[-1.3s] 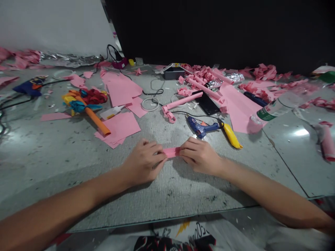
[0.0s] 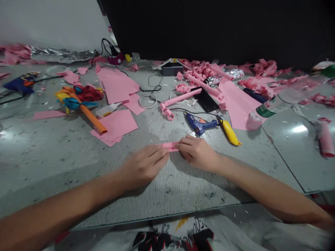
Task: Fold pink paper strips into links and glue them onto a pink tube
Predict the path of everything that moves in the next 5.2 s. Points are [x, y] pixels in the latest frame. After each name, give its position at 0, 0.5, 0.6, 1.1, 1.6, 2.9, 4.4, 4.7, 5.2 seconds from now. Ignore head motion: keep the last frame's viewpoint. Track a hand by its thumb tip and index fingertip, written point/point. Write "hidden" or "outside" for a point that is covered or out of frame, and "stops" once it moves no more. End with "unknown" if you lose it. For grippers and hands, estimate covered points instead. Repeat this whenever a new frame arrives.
left hand: [161, 158]/[170, 157] [162, 159]/[168, 155] [162, 159]/[168, 155] [162, 157]/[166, 154] [160, 159]/[164, 156] [168, 164]/[167, 158] [158, 162]/[160, 159] [166, 165]/[164, 157] [165, 165]/[161, 161]
right hand: [183, 149]/[175, 151] [179, 152]/[174, 150] [180, 152]/[175, 152] [182, 151]/[175, 151] [183, 152]/[177, 153] [182, 158]/[178, 158] [183, 160]/[176, 160] [183, 160]/[174, 157] [189, 156]/[181, 157]

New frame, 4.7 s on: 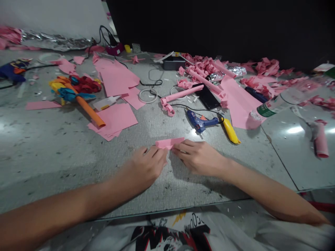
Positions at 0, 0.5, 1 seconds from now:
right hand: [183, 157]/[173, 153] [188, 152]/[180, 153] [188, 148]/[183, 152]

